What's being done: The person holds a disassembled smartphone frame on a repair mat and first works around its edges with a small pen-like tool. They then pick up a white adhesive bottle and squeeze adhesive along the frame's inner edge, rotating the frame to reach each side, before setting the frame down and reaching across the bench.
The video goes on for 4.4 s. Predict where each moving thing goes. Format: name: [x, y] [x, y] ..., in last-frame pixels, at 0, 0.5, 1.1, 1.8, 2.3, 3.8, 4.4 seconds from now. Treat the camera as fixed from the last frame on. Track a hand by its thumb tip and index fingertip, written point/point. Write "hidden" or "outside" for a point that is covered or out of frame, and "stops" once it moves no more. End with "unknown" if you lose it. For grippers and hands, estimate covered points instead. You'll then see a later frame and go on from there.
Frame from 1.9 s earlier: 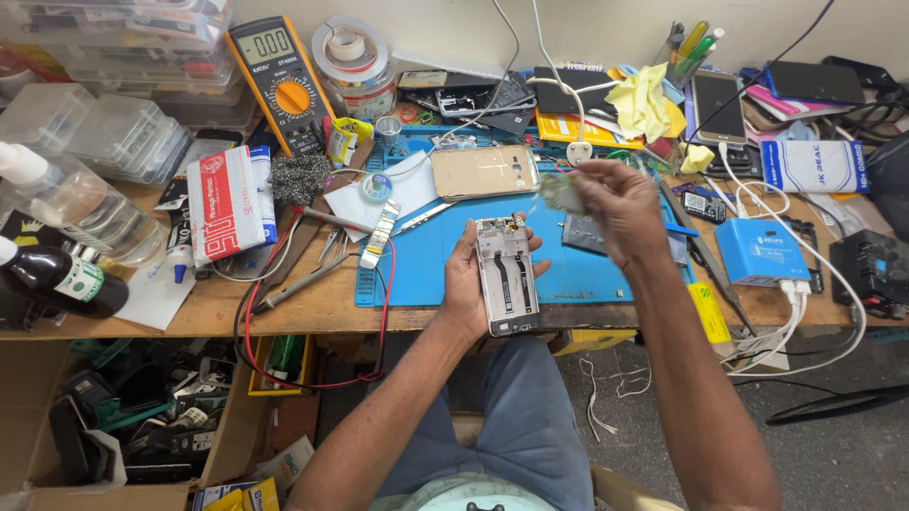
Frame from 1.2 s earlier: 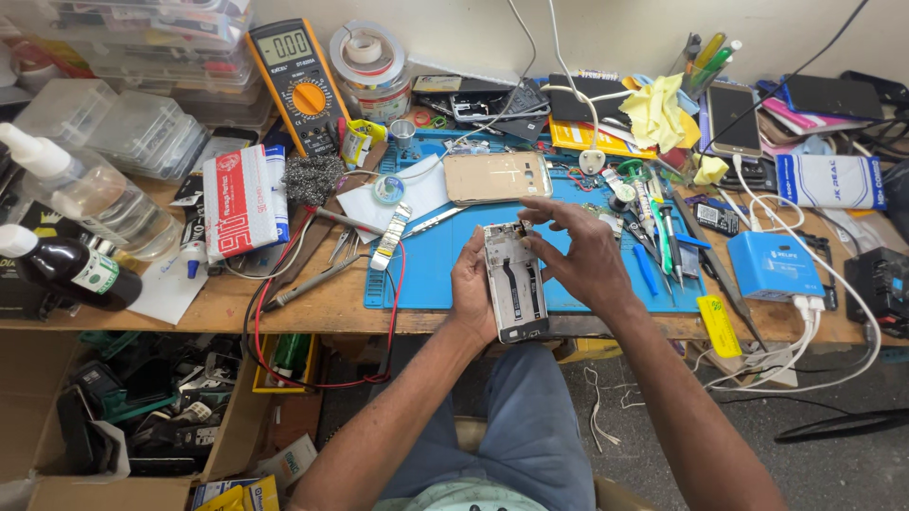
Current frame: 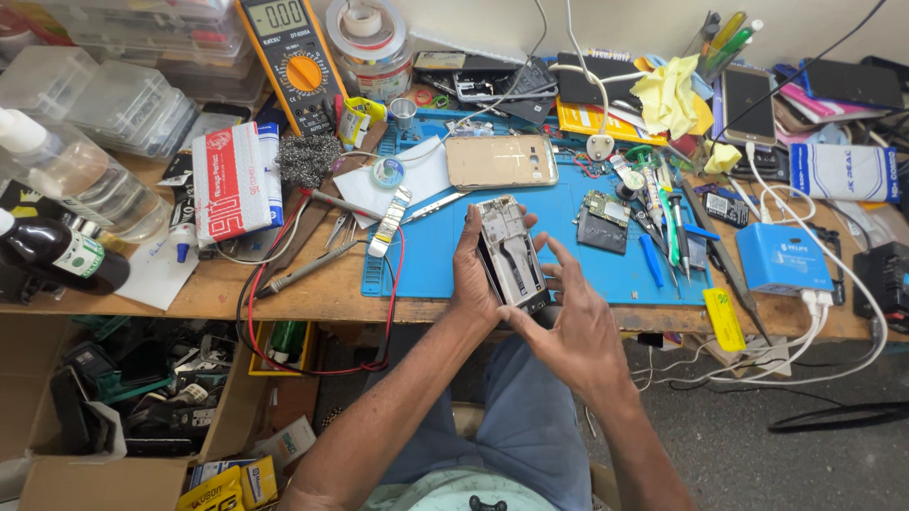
white smartphone frame: [511, 255] [506, 256] [508, 238] [518, 240] [522, 241] [565, 204] [591, 195]
red-backed display panel: [487, 270] [481, 265] [488, 261] [486, 258] [487, 260] [492, 249] [490, 248]
left hand: [467, 208]/[514, 207] [434, 220]/[508, 209] [437, 213]/[507, 206] [431, 209]/[482, 193] [429, 209]/[482, 192] [414, 201]/[473, 186] [416, 197]/[469, 182]
right hand: [505, 314]/[555, 234] [509, 306]/[556, 230] [510, 291]/[564, 224] [517, 291]/[567, 232] [519, 290]/[567, 233] [571, 269]/[596, 216] [561, 261]/[642, 207]

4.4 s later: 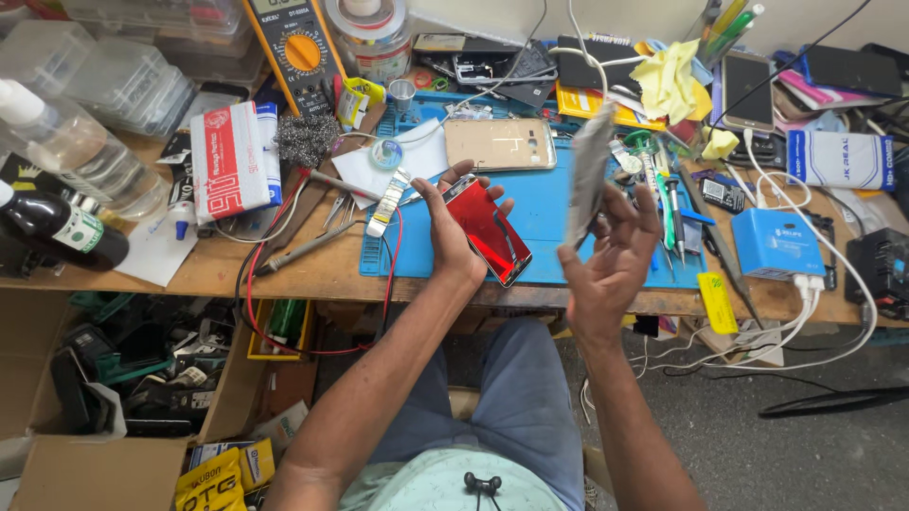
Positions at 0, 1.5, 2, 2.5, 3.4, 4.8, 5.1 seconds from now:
white smartphone frame: [588, 177] [584, 216] [584, 216] [584, 216] [542, 239] [503, 242] [503, 242]
red-backed display panel: [487, 230] [494, 240] [532, 145] [465, 130] stops
left hand: [414, 180]/[468, 166] [487, 186]/[487, 189] [374, 189]/[368, 162] [350, 301]/[341, 268] [496, 218]/[499, 191] [458, 281]/[453, 200] [438, 289]/[429, 225]
right hand: [557, 243]/[639, 190] [516, 273]/[514, 255] [556, 172]/[550, 160] [516, 127]/[533, 103] [604, 253]/[558, 251] [608, 255]/[607, 234] [679, 313]/[674, 301]

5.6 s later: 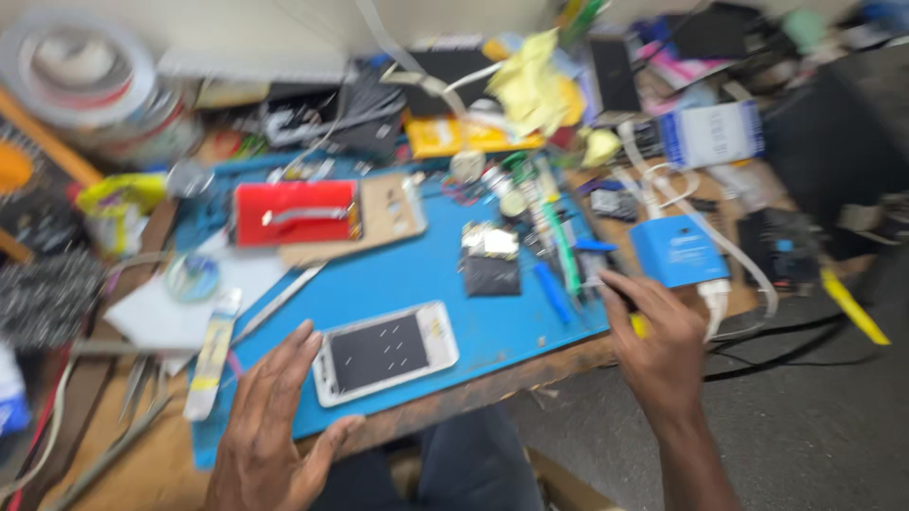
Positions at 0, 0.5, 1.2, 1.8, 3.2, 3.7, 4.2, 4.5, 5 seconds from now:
flat yellow rectangular pack: [639, 326] [639, 326] [634, 332] [630, 336] [627, 193] stops
left hand: [350, 416]/[312, 333] [348, 395]/[312, 314] [357, 387]/[311, 306] [344, 384]/[304, 303] [342, 378]/[306, 303] [352, 376]/[313, 301] stops
right hand: [608, 297]/[608, 272] [575, 254]/[574, 232] [562, 252]/[564, 242] [613, 361]/[643, 318] [607, 321]/[611, 310] [602, 227]/[601, 213] [546, 195]/[546, 164] [536, 212]/[536, 179] [559, 196]/[562, 173]

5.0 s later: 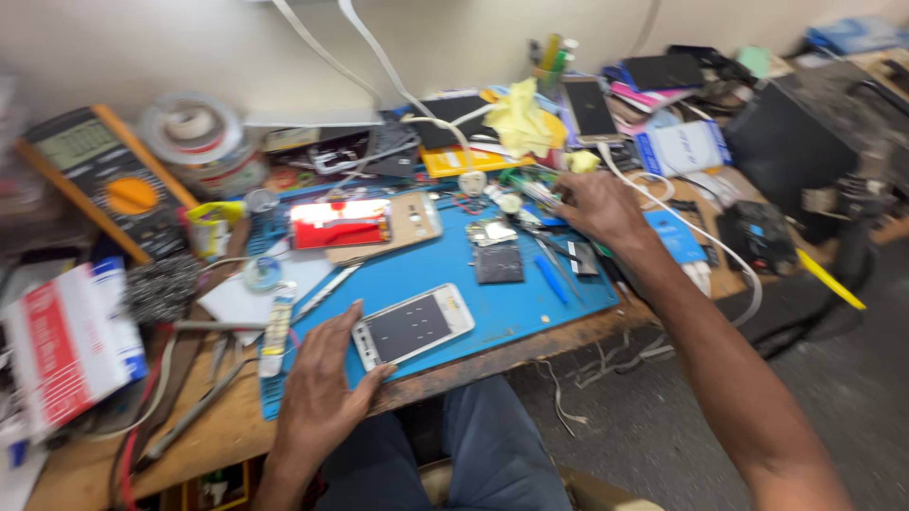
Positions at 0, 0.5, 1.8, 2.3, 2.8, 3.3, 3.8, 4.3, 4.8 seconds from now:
metal scalpel: [327, 291] [327, 291] [343, 268] [482, 483] [531, 410] [471, 351] [497, 361] [554, 355] [464, 371]
left hand: [385, 370]/[353, 304] [244, 347]/[230, 339] [305, 372]/[269, 327] [388, 435]/[396, 426] [385, 384]/[381, 368] [410, 376]/[356, 304] [401, 371]/[394, 362] [385, 367]/[347, 302] [419, 391]/[363, 324]
right hand: [557, 211]/[558, 191] [533, 270]/[536, 260] [371, 281]/[340, 266] [500, 476]/[441, 427] [477, 406]/[468, 387] [436, 343]/[433, 327] [467, 363]/[455, 350] [517, 340]/[510, 330] [426, 357]/[420, 341]

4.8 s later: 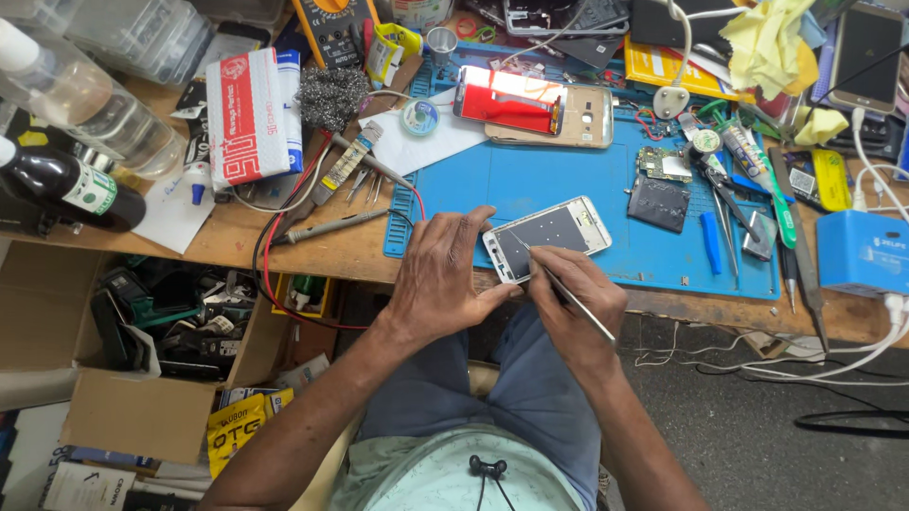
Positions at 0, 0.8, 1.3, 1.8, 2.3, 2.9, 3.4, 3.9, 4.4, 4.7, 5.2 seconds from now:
metal scalpel: [568, 294] [582, 291] [544, 303] [570, 310] [599, 276] [601, 278] [588, 202] [649, 223] [644, 250] [644, 238] [667, 286]
left hand: [516, 293]/[493, 207] [513, 292]/[489, 214] [510, 289]/[490, 214] [513, 290]/[490, 217] [512, 292]/[491, 221] [513, 290]/[492, 221] [513, 289]/[492, 219] [514, 287]/[492, 219] [514, 288]/[500, 226] stops
right hand: [537, 265]/[539, 247] [537, 256]/[540, 239] [538, 263]/[538, 246] [539, 257]/[540, 242] [551, 251]/[551, 236] [550, 252]/[550, 238] [552, 203]/[555, 196] [596, 215]/[599, 202] [614, 231]/[617, 218] [607, 221]/[610, 204] [629, 260]/[634, 245]

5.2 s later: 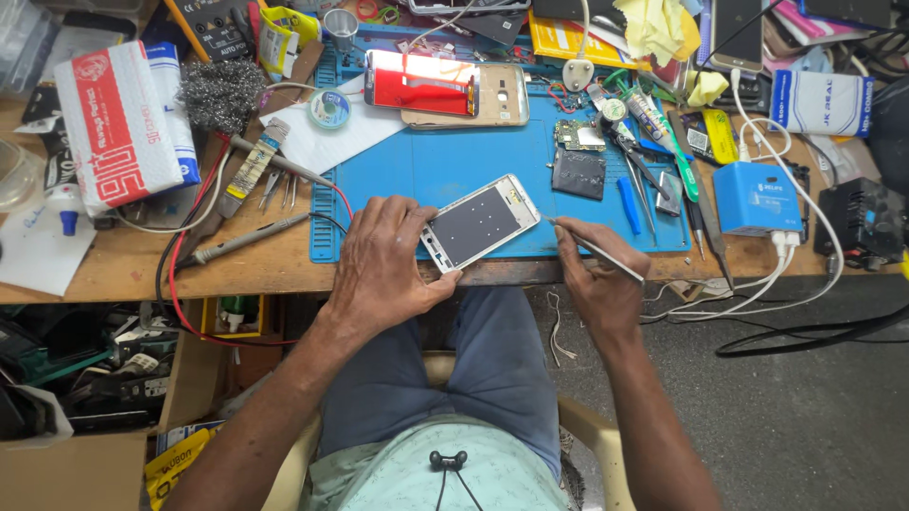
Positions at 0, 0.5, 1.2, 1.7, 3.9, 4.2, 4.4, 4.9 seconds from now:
metal scalpel: [596, 251] [590, 252] [539, 270] [528, 253] [592, 191] stops
red and white screen protector box: [118, 128] [118, 128] [118, 128] [118, 128] [90, 105] [98, 103] [114, 89] [114, 89]
left hand: [454, 275]/[431, 209] [451, 268]/[448, 195] [439, 265]/[454, 184] [439, 262]/[450, 181] [103, 134]/[87, 103] [136, 179]/[37, 128] [102, 167]/outside [58, 348]/[46, 329]
right hand: [560, 231]/[562, 217] [547, 240]/[546, 228] [491, 266]/[488, 253] [480, 246]/[475, 233] [612, 171]/[620, 161] [632, 190]/[638, 181] [630, 198]/[638, 188] [562, 283]/[560, 287]

